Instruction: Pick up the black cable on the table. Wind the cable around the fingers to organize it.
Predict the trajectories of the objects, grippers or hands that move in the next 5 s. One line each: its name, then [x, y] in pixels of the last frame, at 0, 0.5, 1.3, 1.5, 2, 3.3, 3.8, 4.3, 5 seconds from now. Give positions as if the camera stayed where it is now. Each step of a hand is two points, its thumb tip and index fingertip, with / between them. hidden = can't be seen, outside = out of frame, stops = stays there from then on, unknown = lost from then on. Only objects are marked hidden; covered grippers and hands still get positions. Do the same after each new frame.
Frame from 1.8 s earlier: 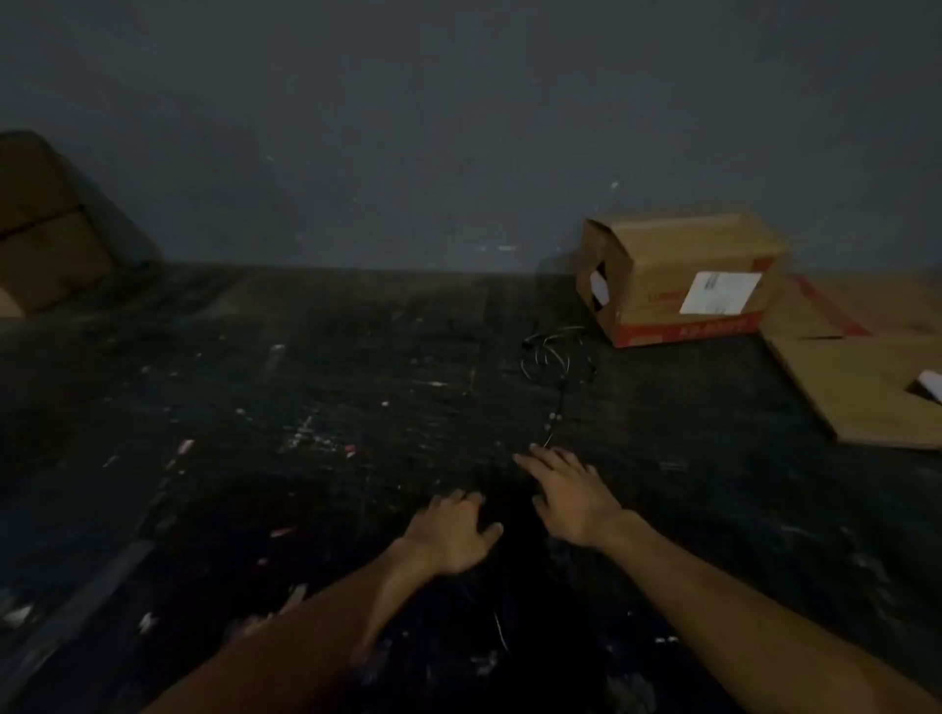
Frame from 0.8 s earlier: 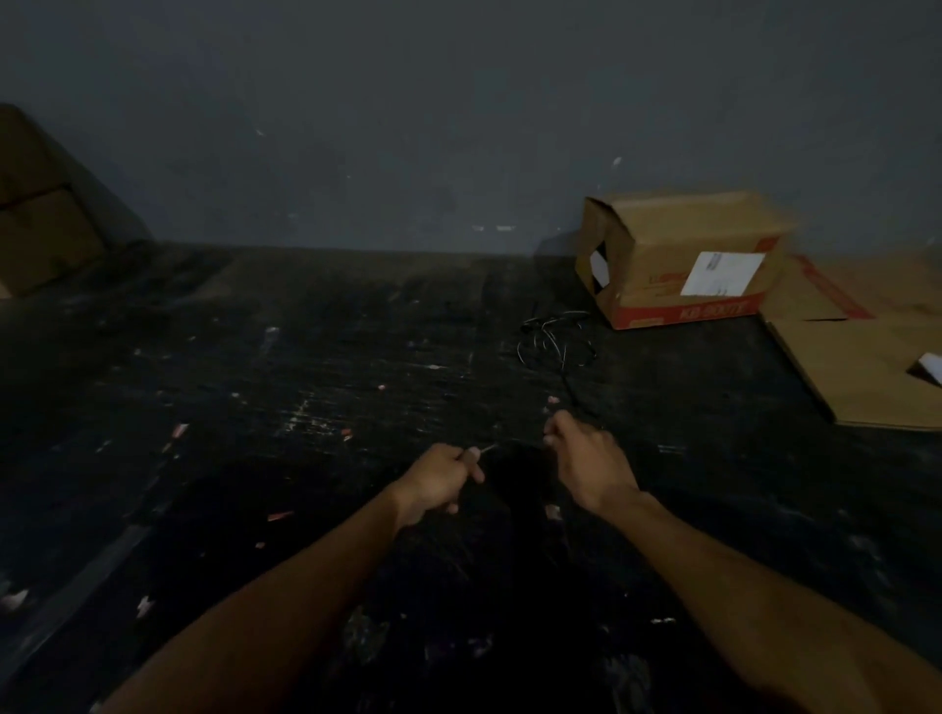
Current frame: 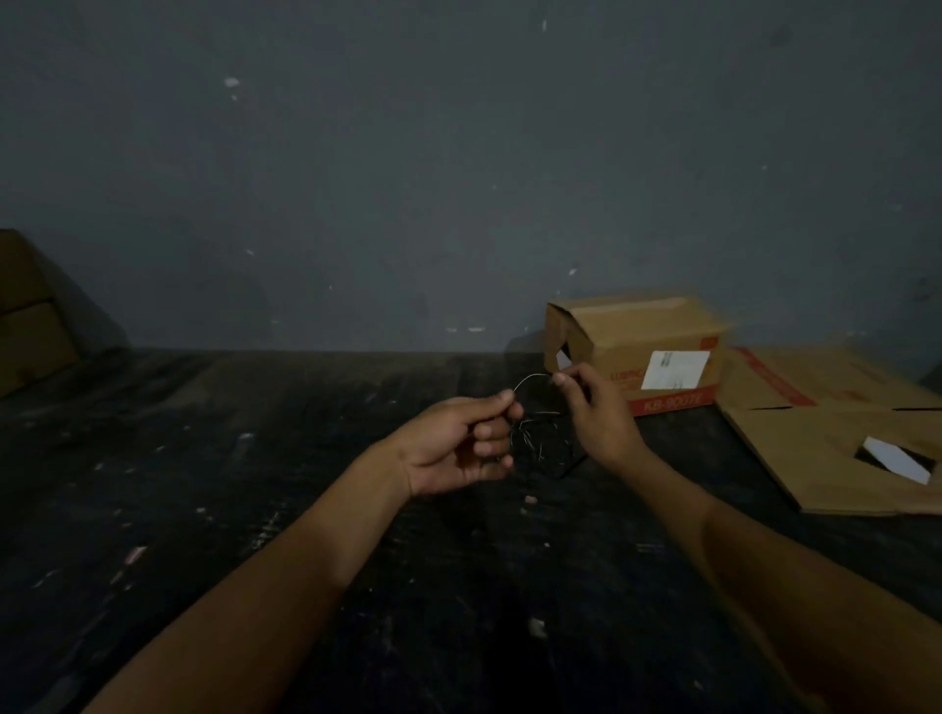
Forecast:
black cable: [545, 420] [498, 412] [639, 472] [645, 472] [613, 467] [607, 421] [603, 418] [464, 316] [467, 308]
left hand: [511, 398]/[521, 414] [484, 275]/[509, 260] [507, 391]/[537, 396] [512, 397]/[540, 413] [501, 314]/[546, 314] [487, 390]/[516, 398] [455, 306]/[500, 295] [340, 220]/[372, 195] [456, 251]/[495, 242]
right hand: [558, 377]/[550, 385] [501, 442]/[482, 429] [538, 339]/[544, 336] [536, 326]/[542, 324] [562, 318]/[557, 338] [507, 354]/[521, 342] [544, 342]/[538, 345] [588, 441]/[594, 431] [517, 412]/[511, 368]

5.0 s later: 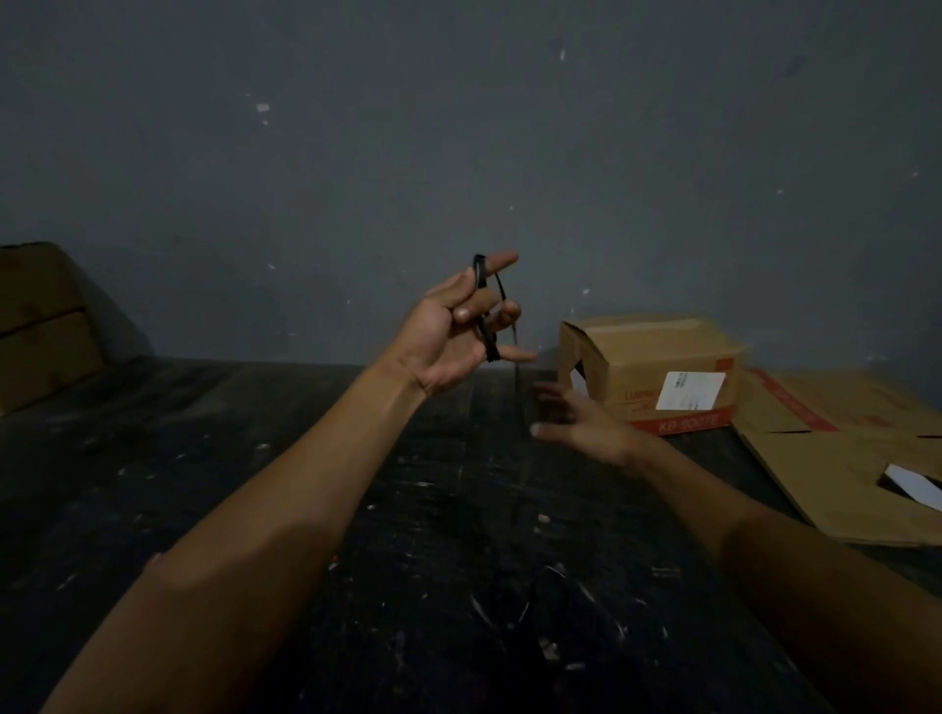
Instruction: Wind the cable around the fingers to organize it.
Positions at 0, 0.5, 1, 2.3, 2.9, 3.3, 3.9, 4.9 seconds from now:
black cable: [487, 327] [483, 326] [444, 375] [478, 360] [451, 371] [462, 420] [460, 415] [412, 346]
left hand: [480, 273]/[517, 265] [476, 259]/[518, 252] [431, 308]/[471, 323] [481, 301]/[538, 302] [445, 314]/[480, 318] [477, 372]/[510, 389] [477, 378]/[505, 394] [401, 292]/[432, 289]
right hand: [535, 430]/[529, 386] [515, 402]/[493, 411] [492, 415]/[487, 427] [515, 406]/[501, 415] [485, 408]/[486, 421] [511, 389]/[520, 379] [554, 379]/[562, 378] [512, 435]/[502, 411]

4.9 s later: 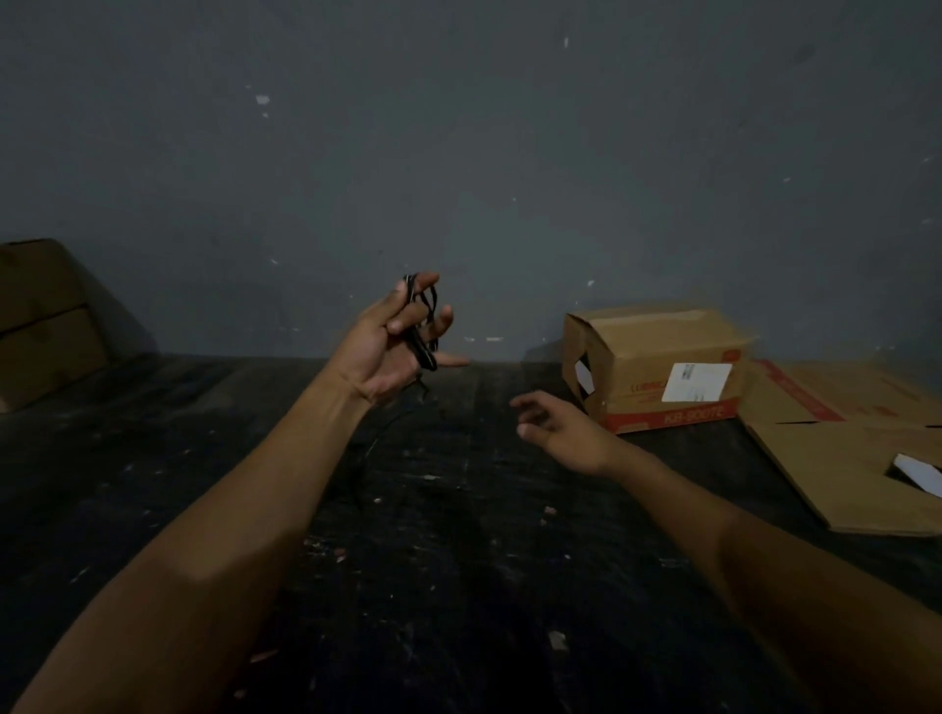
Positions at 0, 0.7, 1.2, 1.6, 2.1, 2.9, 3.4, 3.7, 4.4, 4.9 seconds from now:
black cable: [419, 339] [471, 308] [460, 294] [490, 307] [465, 288] [440, 293] [485, 326] [485, 311] [494, 417] [523, 390]
left hand: [408, 284]/[439, 281] [456, 236]/[495, 231] [445, 222]/[484, 214] [482, 239]/[519, 234] [451, 217]/[493, 210] [428, 232]/[466, 224] [478, 270]/[516, 264] [481, 266]/[525, 259] [506, 381]/[533, 383] [539, 354]/[595, 354]
right hand: [520, 427]/[510, 403] [509, 454]/[496, 468] [603, 519]/[606, 509] [508, 428]/[503, 403] [544, 480]/[546, 499] [572, 405]/[546, 434] [515, 417]/[523, 361] [502, 404]/[479, 411] [520, 360]/[528, 363] [581, 375]/[559, 376]

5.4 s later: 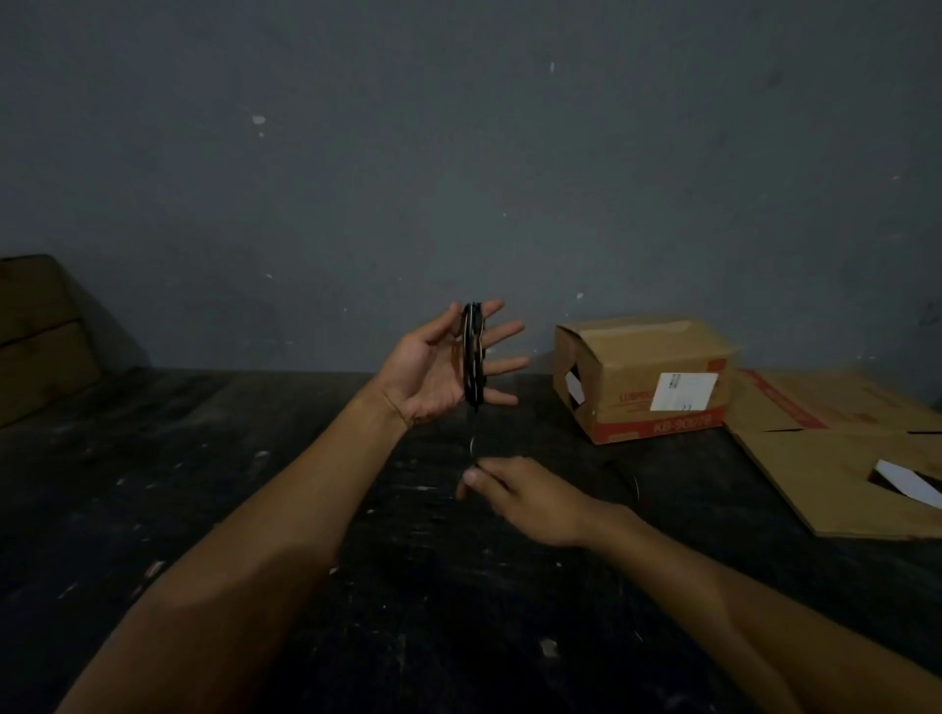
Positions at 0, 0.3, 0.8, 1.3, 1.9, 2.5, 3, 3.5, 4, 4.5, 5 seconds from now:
black cable: [473, 355] [455, 392] [504, 425] [501, 370] [471, 381] [509, 416] [496, 369] [474, 394] [503, 442] [496, 412] [469, 388]
left hand: [464, 309]/[507, 312] [444, 335]/[492, 352] [499, 359]/[555, 396] [477, 298]/[560, 327] [439, 309]/[508, 340] [489, 335]/[566, 381] [452, 296]/[543, 325] [450, 331]/[508, 361] [486, 362]/[557, 418] [466, 331]/[562, 387] [431, 311]/[513, 353]
right hand: [466, 471]/[458, 492] [472, 424]/[474, 442] [529, 335]/[530, 334] [530, 428]/[511, 427] [480, 424]/[480, 438] [540, 335]/[537, 339] [507, 469]/[495, 480] [481, 464]/[476, 468] [535, 361]/[533, 354] [549, 409]/[534, 411] [472, 509]/[456, 503]

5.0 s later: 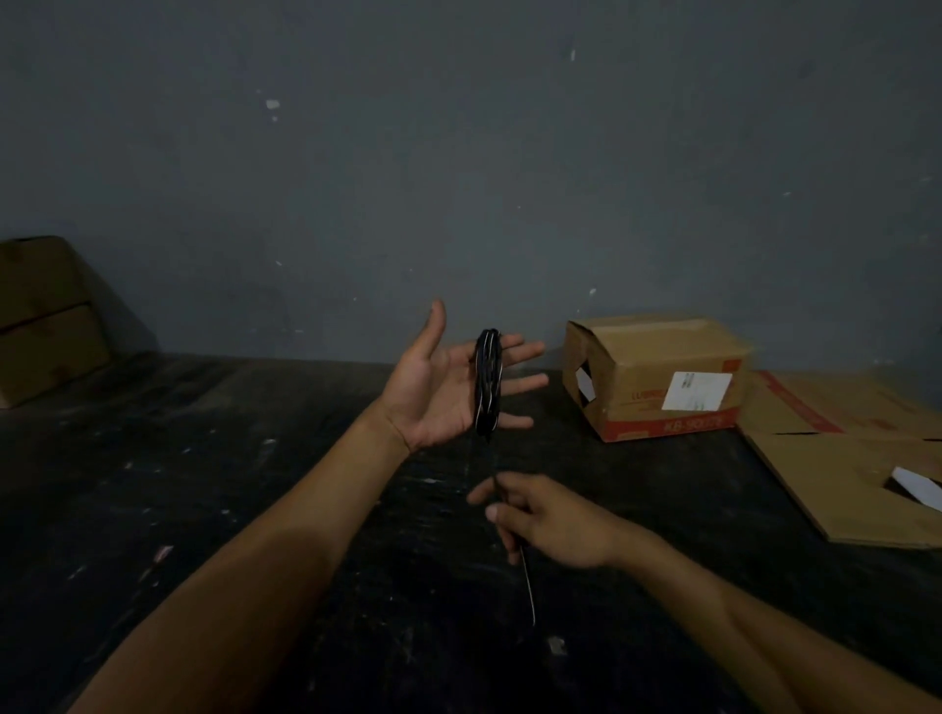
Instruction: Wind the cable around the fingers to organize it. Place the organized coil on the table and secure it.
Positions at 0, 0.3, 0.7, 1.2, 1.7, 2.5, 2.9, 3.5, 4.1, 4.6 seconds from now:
black cable: [487, 383] [483, 396] [490, 406] [508, 428] [507, 393] [489, 426] [512, 470] [533, 470] [562, 579] [589, 675]
left hand: [452, 303]/[532, 348] [453, 316]/[527, 362] [465, 323]/[543, 382] [492, 342]/[574, 410] [467, 312]/[576, 359] [477, 355]/[521, 394] [535, 423]/[562, 454] [527, 415]/[520, 445] [553, 539]/[548, 522] [575, 626]/[582, 622]
right hand: [488, 506]/[471, 499] [483, 495]/[470, 491] [509, 412]/[515, 419] [543, 341]/[548, 345] [560, 447]/[538, 437] [508, 464]/[498, 464] [554, 427]/[545, 426] [550, 449]/[543, 391] [573, 540]/[557, 500] [599, 638]/[593, 608]

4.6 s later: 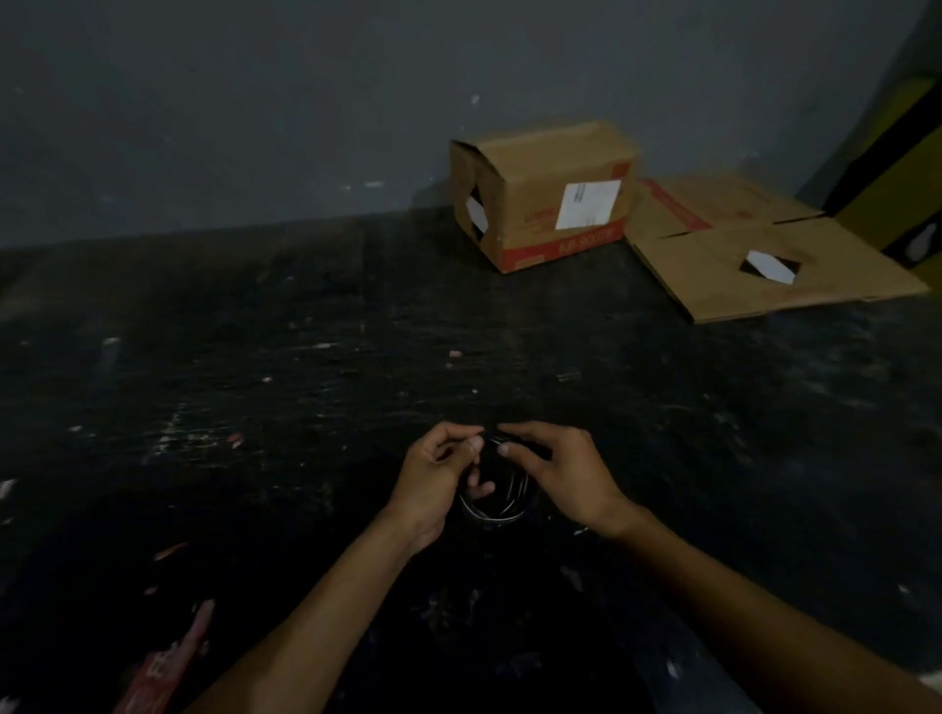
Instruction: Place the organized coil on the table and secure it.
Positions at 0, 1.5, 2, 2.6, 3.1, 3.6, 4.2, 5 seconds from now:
black cable: [496, 478] [490, 477] [490, 475] [457, 433] [458, 418] [468, 422] [478, 448] [462, 453]
left hand: [480, 442]/[485, 437] [479, 437]/[486, 437] [482, 431]/[487, 439] [438, 396]/[446, 404] [432, 379]/[445, 377] [459, 405]/[474, 404] [467, 419]/[447, 410] [456, 441]/[452, 438]
right hand: [502, 446]/[495, 423] [509, 437]/[496, 415] [509, 429]/[505, 424] [480, 404]/[482, 414] [474, 415]/[472, 414] [459, 429]/[455, 424] [475, 440]/[457, 435] [476, 448]/[474, 440]

